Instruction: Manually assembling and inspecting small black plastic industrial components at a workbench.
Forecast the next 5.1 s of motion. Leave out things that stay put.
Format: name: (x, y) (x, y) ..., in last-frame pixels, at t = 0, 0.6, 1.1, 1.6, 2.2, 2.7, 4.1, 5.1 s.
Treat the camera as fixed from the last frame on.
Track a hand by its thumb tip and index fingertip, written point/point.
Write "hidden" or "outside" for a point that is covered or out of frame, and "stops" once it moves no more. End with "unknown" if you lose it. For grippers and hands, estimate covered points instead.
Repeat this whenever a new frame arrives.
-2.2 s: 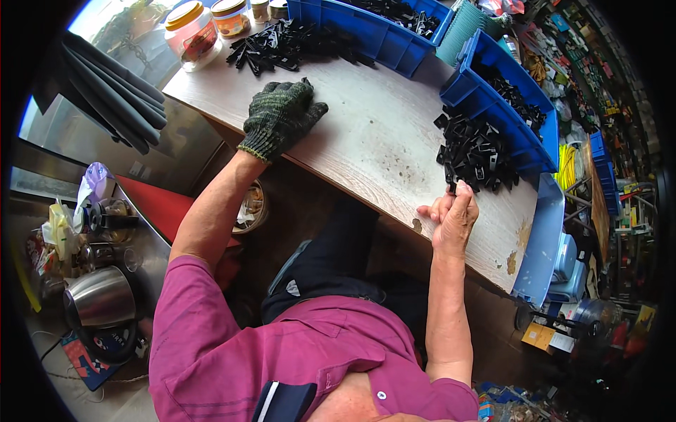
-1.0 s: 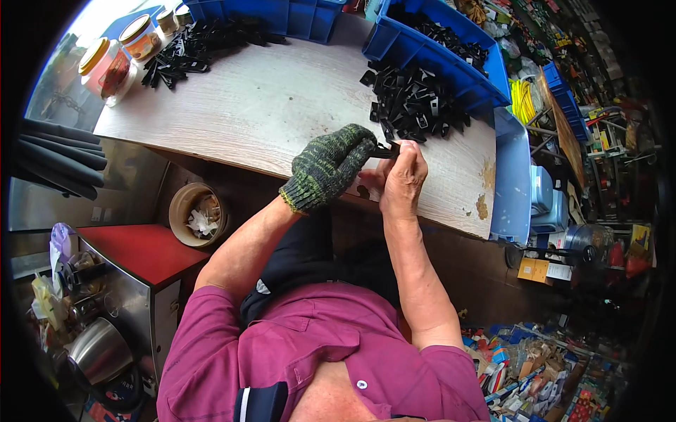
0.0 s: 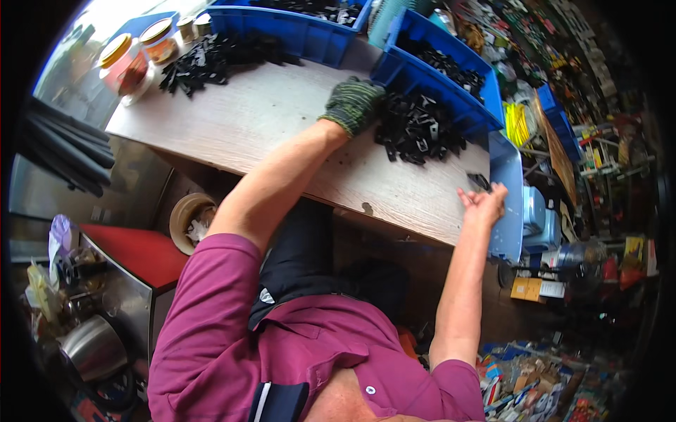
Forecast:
small black plastic cap piece: hidden (402, 145) (395, 152) (388, 160) (388, 160) (387, 160) hidden hidden
black plastic clip: hidden hidden hidden hidden (300, 124) (320, 118) (402, 167) hidden
black plastic clip: hidden hidden hidden hidden (279, 85) (307, 101) stops
black plastic clip: hidden hidden hidden hidden (246, 87) (265, 91) stops
left hand: (379, 107)/(377, 101) (397, 147)/(395, 150) (391, 155)/(390, 147) (277, 93)/(268, 75) (295, 118)/(291, 110) (316, 130)/(318, 119) (379, 142)/(379, 132) (395, 178)/(395, 160)
right hand: (498, 183)/(488, 185) (406, 151)/(404, 149) (399, 154)/(394, 150) (397, 151)/(388, 169) (399, 151)/(388, 167) (397, 152)/(388, 167) (425, 163)/(416, 174) (407, 165)/(401, 167)

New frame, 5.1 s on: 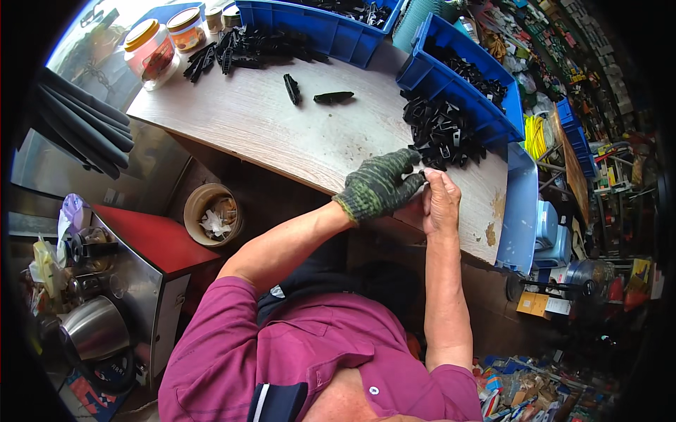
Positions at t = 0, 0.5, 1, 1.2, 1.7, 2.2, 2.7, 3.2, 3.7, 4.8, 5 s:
black plastic clip: (334, 98) (334, 98) hidden hidden hidden (381, 145) (420, 187) (444, 188) (463, 189) hidden hidden
left hand: (416, 181)/(417, 163) (408, 185)/(420, 168) (341, 98)/(340, 84) (335, 85)/(337, 76) (359, 113)/(361, 110) (363, 144)/(369, 132) (402, 183)/(406, 174) (412, 180)/(415, 165) (409, 162)/(416, 157) (425, 189)/(421, 172) (417, 189)/(414, 173)
right hand: (428, 169)/(422, 170) (428, 164)/(414, 175) (433, 166)/(420, 187) (433, 168)/(420, 187) (434, 169)/(421, 184) (438, 171)/(423, 180) (443, 175)/(427, 183) (436, 178)/(426, 191) (476, 189)/(466, 198) (433, 175)/(422, 173) (436, 176)/(423, 178)

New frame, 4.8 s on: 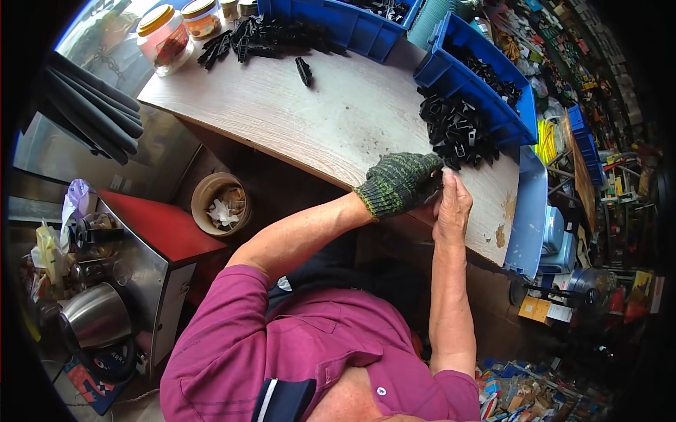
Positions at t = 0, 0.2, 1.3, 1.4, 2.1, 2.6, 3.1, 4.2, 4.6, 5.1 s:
black plastic clip: (304, 72) (304, 72) (415, 153) (437, 181) (493, 198) (521, 208) hidden hidden hidden hidden
left hand: (440, 188)/(437, 170) (433, 187)/(431, 170) (400, 151)/(400, 144) (421, 177)/(421, 171) (443, 185)/(445, 172) (442, 200)/(446, 177) (442, 201)/(448, 181) (445, 154)/(440, 149) (393, 110)/(389, 90) (312, 72)/(318, 56)
right hand: (450, 174)/(438, 171) (452, 175)/(439, 176) (468, 183)/(454, 191) (467, 185)/(454, 188) (461, 189)/(451, 200) (508, 192)/(507, 192) (454, 168)/(455, 173) (450, 170)/(442, 172) (450, 168)/(436, 181) (451, 169)/(436, 180)

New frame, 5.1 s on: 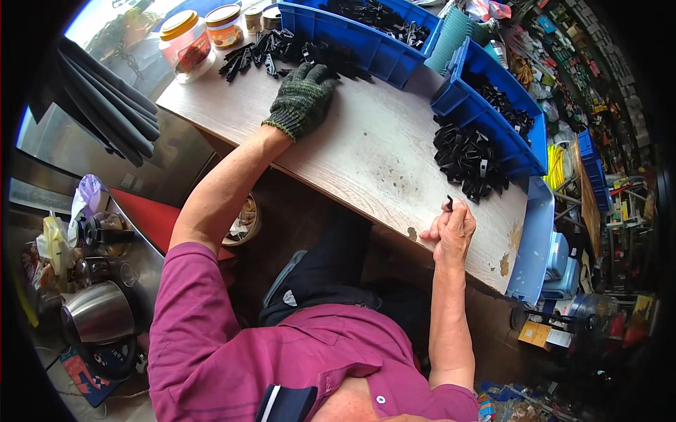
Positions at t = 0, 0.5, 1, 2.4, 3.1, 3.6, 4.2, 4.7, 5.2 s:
black plastic clip: hidden hidden hidden (370, 148) (445, 212) hidden hidden hidden hidden
black plastic clip: hidden (330, 85) (330, 85) (330, 85) (330, 85) (330, 85) (331, 90) (345, 105) (361, 121)
left hand: (327, 94)/(334, 77) (312, 98)/(318, 82) (318, 100)/(313, 95) (357, 157)/(357, 143) (441, 212)/(446, 196) (445, 215)/(449, 207) (322, 100)/(332, 86) (347, 121)/(342, 113) (365, 126)/(365, 112)
right hand: (459, 198)/(444, 208) (462, 199)/(443, 208) (462, 200)/(444, 209) (463, 202)/(445, 211) (461, 204)/(450, 222) (464, 210)/(456, 220) (517, 228)/(512, 232) (472, 194)/(475, 194) (476, 197)/(475, 202)

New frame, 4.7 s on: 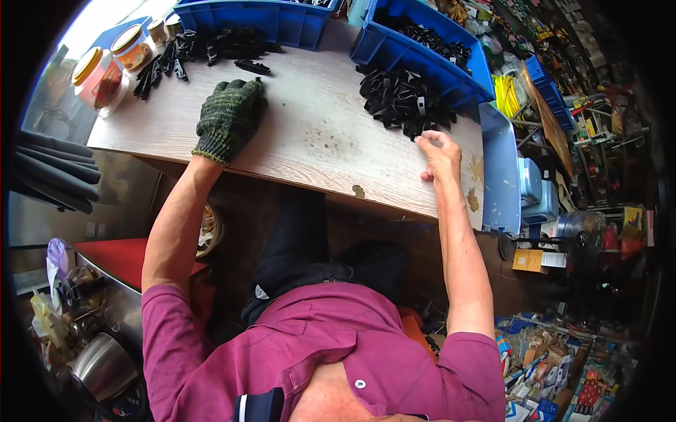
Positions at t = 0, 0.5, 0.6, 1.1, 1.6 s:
black plastic clip: (259, 82) (278, 93) (265, 98) (265, 98) (274, 92)
small black plastic cap piece: hidden (424, 148) (420, 151) (392, 151) (391, 153)
left hand: (265, 97)/(258, 92) (283, 97)/(279, 83) (319, 126)/(321, 105) (389, 152)/(392, 140) (283, 94)/(271, 77)
right hand: (418, 136)/(423, 135) (425, 138)/(425, 143) (424, 142)/(424, 148) (397, 145)/(389, 148) (400, 144)/(393, 160)

